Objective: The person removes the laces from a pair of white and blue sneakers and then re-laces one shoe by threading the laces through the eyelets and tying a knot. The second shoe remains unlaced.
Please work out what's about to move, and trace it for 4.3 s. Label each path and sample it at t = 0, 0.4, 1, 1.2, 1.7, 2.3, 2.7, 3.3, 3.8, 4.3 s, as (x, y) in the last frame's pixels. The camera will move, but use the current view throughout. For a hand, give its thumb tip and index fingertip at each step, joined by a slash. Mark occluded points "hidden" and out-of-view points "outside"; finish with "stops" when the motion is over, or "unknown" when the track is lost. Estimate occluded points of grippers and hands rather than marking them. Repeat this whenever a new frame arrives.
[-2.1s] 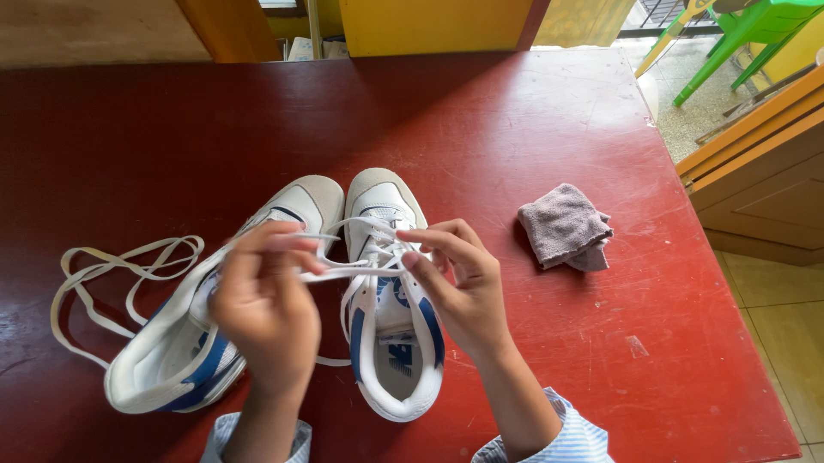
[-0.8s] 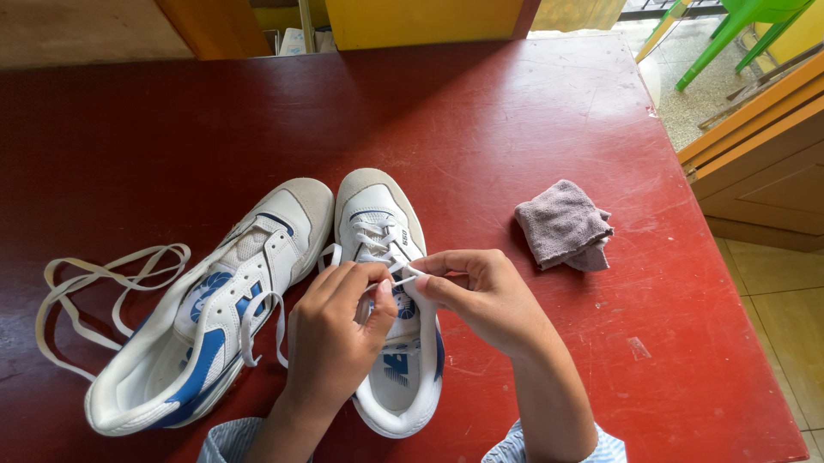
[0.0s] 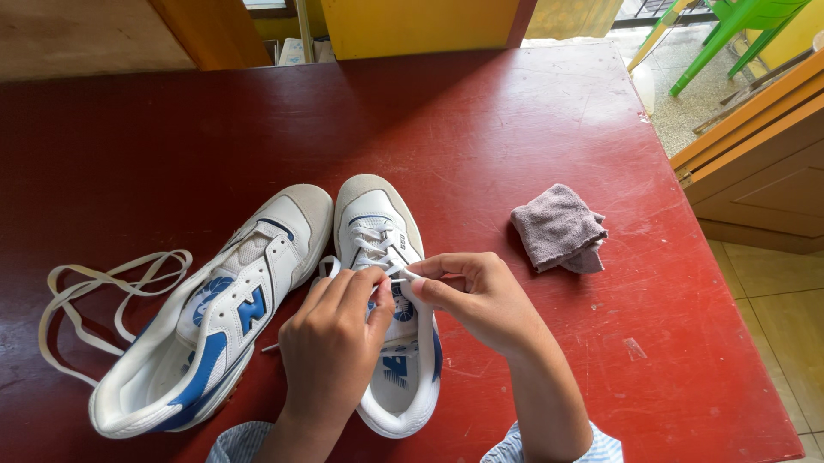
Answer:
white shoelace: (380, 257) (377, 258) (376, 253) (376, 255) (396, 269) (414, 268) (394, 271) (388, 269) (383, 271) (404, 274)
left hand: (387, 286)/(377, 279) (401, 285)/(393, 281) (402, 284)/(391, 282) (404, 283)/(397, 281) (391, 288)/(389, 272) (381, 299)/(379, 261) (381, 302)/(355, 243) (370, 280)/(358, 271) (325, 266)/(312, 259) (382, 293)/(349, 286)
right hand: (417, 285)/(406, 273) (417, 282)/(405, 275) (424, 278)/(411, 272) (423, 279)/(413, 272) (539, 209)/(550, 192) (543, 208)/(550, 221) (440, 257)/(451, 262) (417, 283)/(416, 269) (442, 279)/(443, 280) (509, 234)/(509, 228)

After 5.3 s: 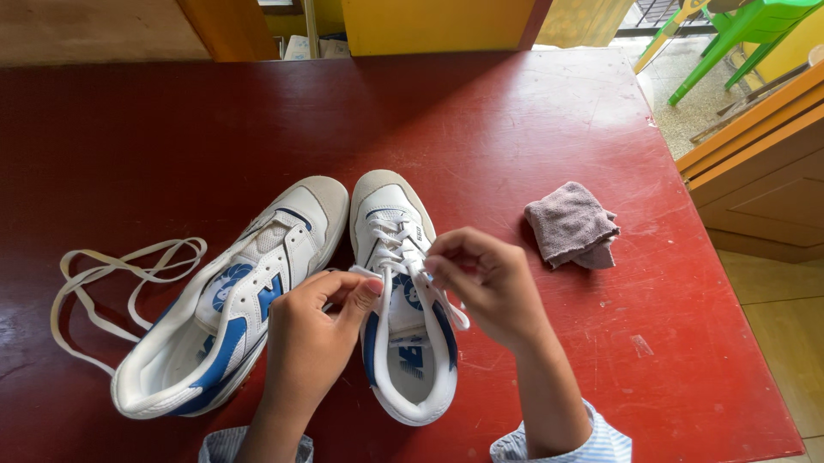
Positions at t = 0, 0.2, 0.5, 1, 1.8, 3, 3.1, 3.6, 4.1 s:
white shoelace: (402, 257) (392, 262) (392, 249) (387, 251) (387, 252) (357, 282) (356, 285) (378, 268) (378, 266)
left hand: (385, 289)/(371, 290) (388, 310)/(375, 285) (366, 297)/(369, 295) (382, 317)/(370, 289) (373, 299)/(376, 288) (235, 263)/(235, 272) (247, 260)/(239, 274) (373, 306)/(361, 311) (351, 294)/(342, 298)
right hand: (434, 266)/(433, 261) (415, 285)/(409, 277) (404, 293)/(399, 267) (396, 300)/(403, 270) (404, 302)/(405, 253) (406, 300)/(396, 278) (404, 300)/(397, 279) (403, 300)/(398, 284) (406, 291)/(407, 269)

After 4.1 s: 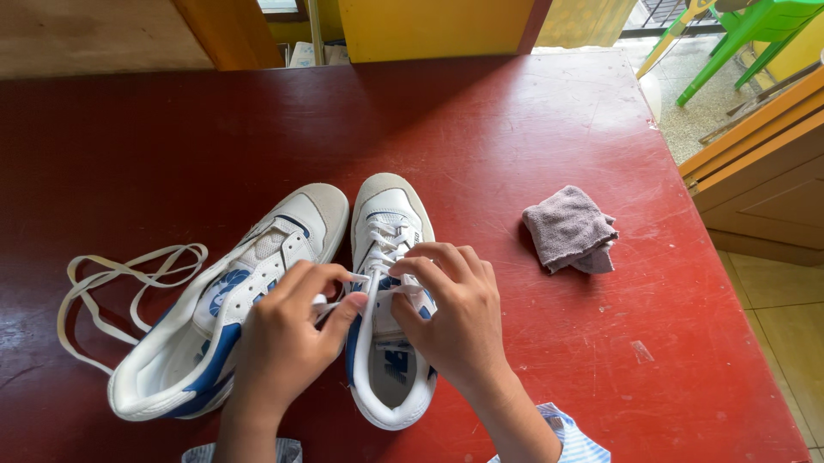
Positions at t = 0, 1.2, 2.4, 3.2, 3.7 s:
white shoelace: (371, 270) (382, 255) stops
left hand: (342, 299)/(334, 302) (383, 287)/(389, 297) (311, 276)/(281, 245) (379, 277)/(387, 258) (379, 278)/(376, 279)
right hand: (399, 295)/(399, 272) (386, 295)/(374, 269) (487, 234)/(485, 224) (412, 278)/(412, 264) (395, 301)/(392, 277)

